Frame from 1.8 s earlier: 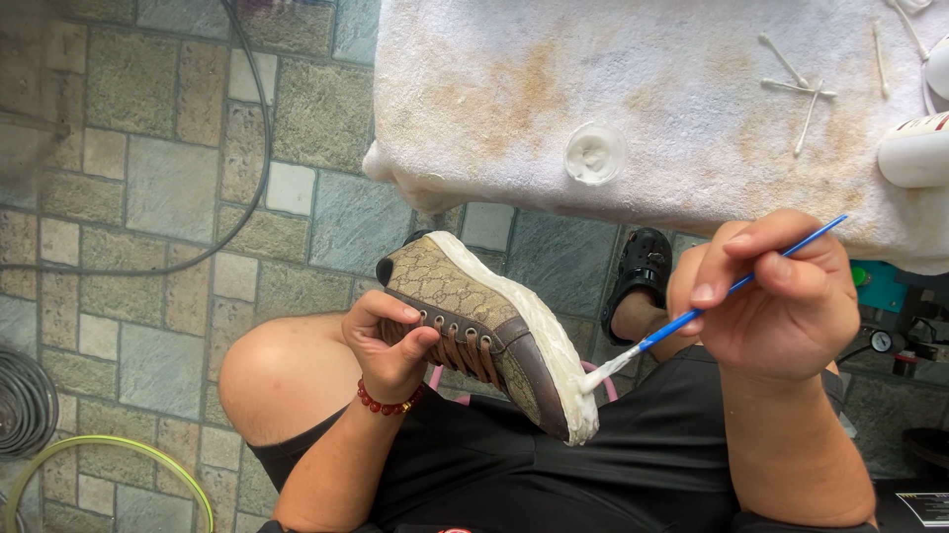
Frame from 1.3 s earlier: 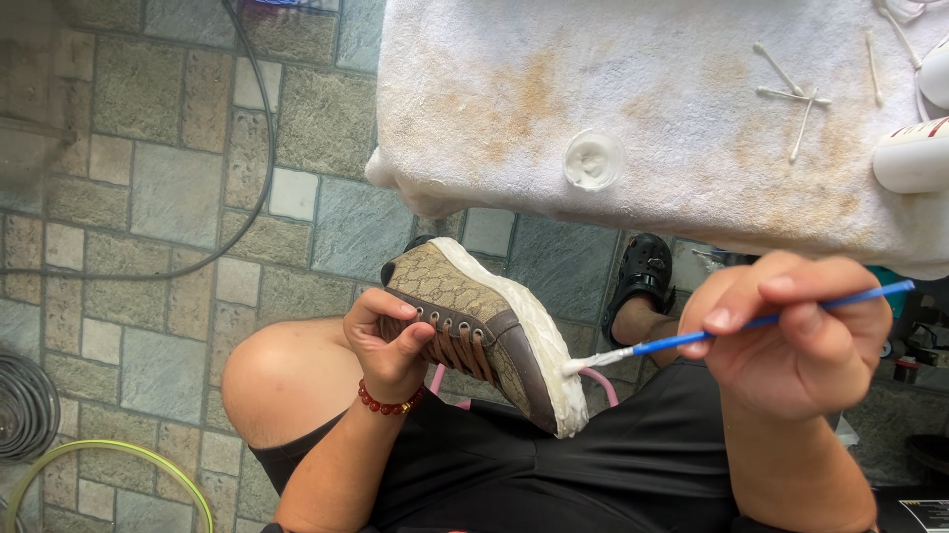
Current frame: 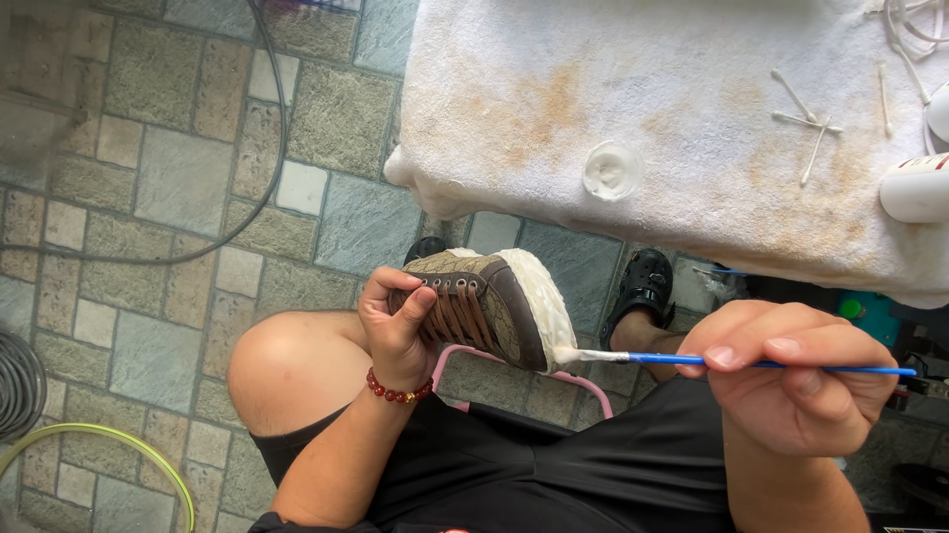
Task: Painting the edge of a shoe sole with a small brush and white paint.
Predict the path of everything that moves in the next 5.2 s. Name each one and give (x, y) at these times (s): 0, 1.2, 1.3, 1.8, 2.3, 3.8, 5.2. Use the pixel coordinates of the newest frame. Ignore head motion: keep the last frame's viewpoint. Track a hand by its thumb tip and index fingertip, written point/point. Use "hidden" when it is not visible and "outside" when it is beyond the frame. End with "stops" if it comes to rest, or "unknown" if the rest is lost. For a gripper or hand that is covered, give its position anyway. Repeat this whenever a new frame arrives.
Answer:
brown patterned sneaker with white sole: (486, 306) (489, 304) (490, 302) (492, 297) (491, 299) (502, 312) (514, 327)
small blue paintbrush: (734, 363) (733, 368) (735, 369) (731, 344) (729, 344) (745, 310) (734, 301)
left hand: (424, 292)/(413, 285) (427, 288)/(416, 285) (426, 287)/(415, 284) (429, 283)/(418, 282) (430, 283)/(420, 280) (452, 296)/(437, 291) (457, 311)/(441, 303)
right hand: (809, 375)/(784, 343) (807, 382)/(780, 358) (806, 383)/(779, 359) (801, 355)/(768, 329) (791, 354)/(762, 334) (825, 297)/(789, 291) (808, 275)/(766, 277)

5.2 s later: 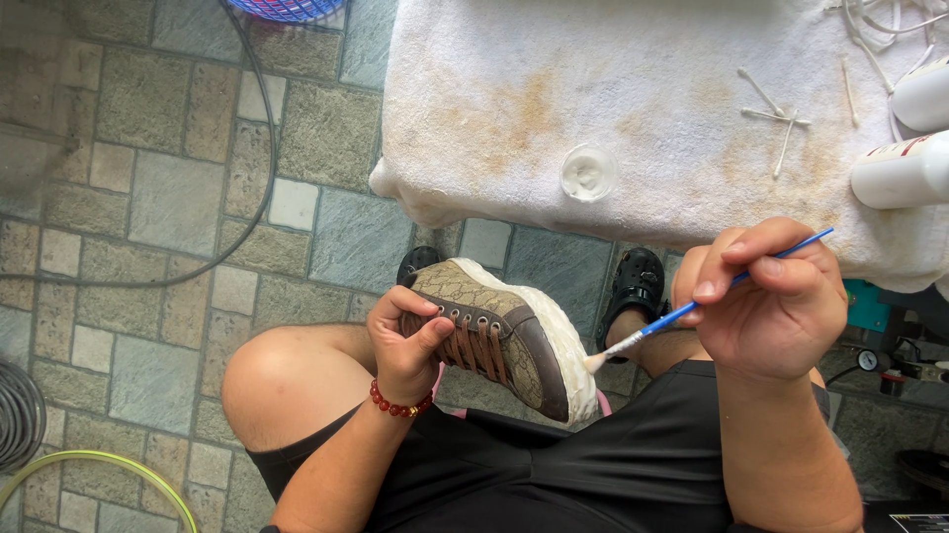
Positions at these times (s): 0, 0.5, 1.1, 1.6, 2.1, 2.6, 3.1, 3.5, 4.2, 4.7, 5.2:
small blue paintbrush: (709, 298) (702, 298) (690, 293) (675, 283) (728, 319) (738, 422) (684, 318) (662, 315) (654, 298) (642, 295) (654, 301)
left hand: (444, 321)/(429, 313) (444, 325)/(430, 316) (448, 329)/(434, 319) (450, 331)/(435, 320) (443, 326)/(430, 318) (434, 324)/(422, 315) (434, 328)/(421, 319) (434, 328)/(422, 319) (438, 331)/(425, 321) (437, 342)/(424, 329) (439, 344)/(423, 330)
right hand: (778, 269)/(737, 273) (765, 263)/(730, 270) (752, 247)/(718, 257) (734, 247)/(701, 250) (797, 300)/(763, 280) (833, 488)/(801, 429) (763, 290)/(732, 278) (719, 275)/(692, 271) (711, 252)/(686, 253) (686, 246)/(658, 245) (701, 248)/(674, 252)

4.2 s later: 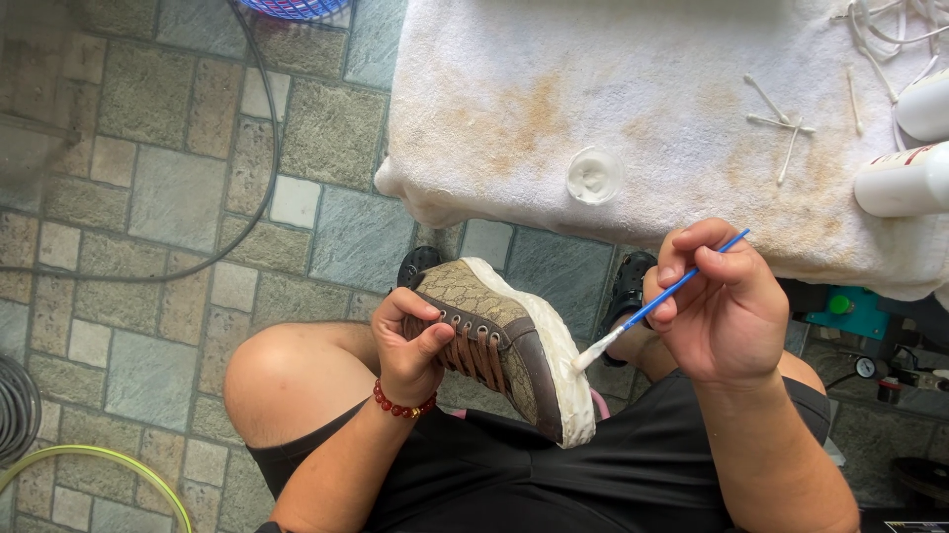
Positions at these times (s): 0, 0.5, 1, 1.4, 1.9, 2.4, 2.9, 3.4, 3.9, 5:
brown patterned sneaker with white sole: (498, 341) (498, 344) (497, 345) (498, 346) (497, 354) (481, 351) stops
small blue paintbrush: (661, 298) (649, 295) (661, 301) (656, 297) (710, 282) (673, 306) (666, 307) (662, 307) (678, 312) (669, 309)
left hand: (443, 328)/(430, 318) (442, 339)/(429, 326) (444, 340)/(428, 326) (444, 342)/(428, 328) (458, 379)/(434, 359) (467, 398)/(435, 380) stops
right hand: (720, 253)/(694, 253) (694, 247)/(666, 245) (709, 249)/(682, 252) (705, 250)/(679, 253) (761, 234)/(740, 237) (716, 253)/(690, 258) (709, 257)/(683, 266) (704, 260)/(679, 269) (716, 262)/(691, 270) (708, 257)/(683, 268)

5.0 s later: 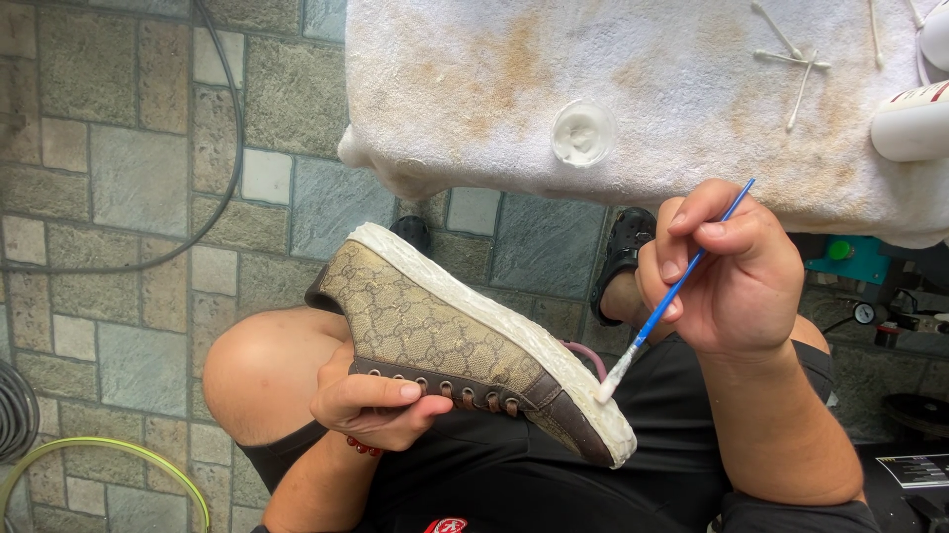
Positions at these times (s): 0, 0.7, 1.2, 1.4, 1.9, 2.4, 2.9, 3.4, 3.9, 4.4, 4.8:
brown patterned sneaker with white sole: (460, 343) (461, 342) (461, 342) (461, 343) (444, 333) (443, 322) (442, 322) (439, 337) stops
small blue paintbrush: (676, 287) (672, 282) (756, 180) (717, 135) (686, 122) (709, 120) (682, 124) (694, 230) (679, 273) (668, 267) (681, 283)
left hand: (450, 395)/(415, 385) (454, 392)/(413, 383) (455, 393)/(419, 385) (460, 388)/(426, 385) (441, 372)/(408, 370) (435, 361)/(402, 360) (435, 361)/(399, 359) (437, 382)/(400, 381) (442, 391)/(403, 393) (446, 401)/(406, 402) (443, 403)/(403, 403)
right hand: (722, 226)/(692, 241) (721, 220)/(690, 236) (816, 152)/(784, 148) (754, 110)/(750, 102) (708, 86)/(704, 89) (745, 86)/(747, 75) (718, 95)/(713, 92) (765, 171)/(738, 170) (732, 225)/(700, 220) (720, 219)/(693, 220) (725, 227)/(695, 235)

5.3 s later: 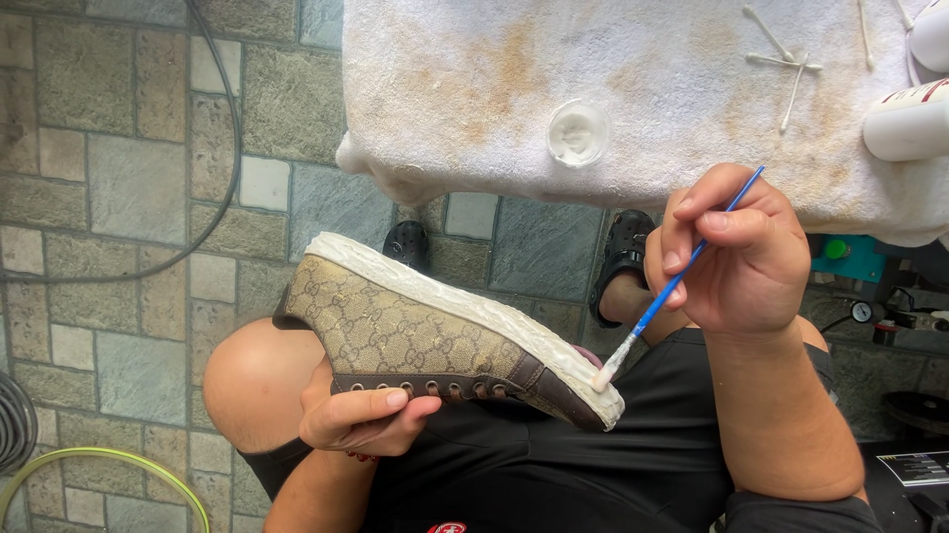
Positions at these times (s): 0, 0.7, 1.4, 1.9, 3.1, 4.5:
brown patterned sneaker with white sole: (437, 336) (446, 343) (448, 346) stops
small blue paintbrush: (679, 275) (643, 262) (654, 264) (649, 266) (640, 260) (666, 265)
left hand: (439, 395)/(398, 394) (452, 404)/(415, 404) (458, 410)/(421, 411) stops
right hand: (721, 217)/(694, 225) (686, 211)/(663, 216) (700, 211)/(675, 218) (693, 213)/(669, 221) (684, 206)/(662, 214) (707, 209)/(683, 218)

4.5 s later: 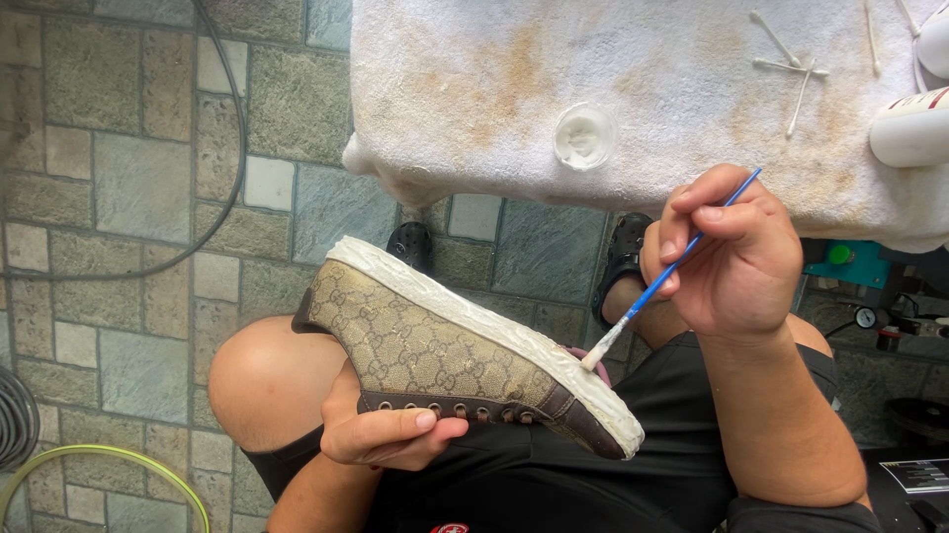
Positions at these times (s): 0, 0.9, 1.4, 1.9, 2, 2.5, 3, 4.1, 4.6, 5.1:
brown patterned sneaker with white sole: (457, 351) (452, 347) (446, 311) (452, 303) (451, 296) (438, 265) (451, 256) (491, 277) (486, 277) (481, 276)
small blue paintbrush: (673, 266) (677, 265) (778, 147) (706, 146) (687, 150) (680, 160) (730, 132) (713, 228) (704, 242) (689, 241)
left hand: (464, 413)/(431, 413) (462, 408)/(427, 411) (432, 345)/(399, 345) (386, 305)/(371, 306) (385, 300)/(371, 299) (380, 293)/(364, 272) (400, 302)/(380, 268) (431, 320)/(421, 282) (427, 321)/(418, 282) (422, 320)/(415, 283)
right hand: (715, 211)/(690, 219) (724, 209)/(698, 219) (843, 122)/(826, 119) (729, 123)/(733, 110) (701, 127)/(703, 114) (676, 138)/(683, 134) (764, 97)/(757, 106) (781, 222)/(766, 209) (765, 241)/(750, 225) (747, 226)/(736, 221)

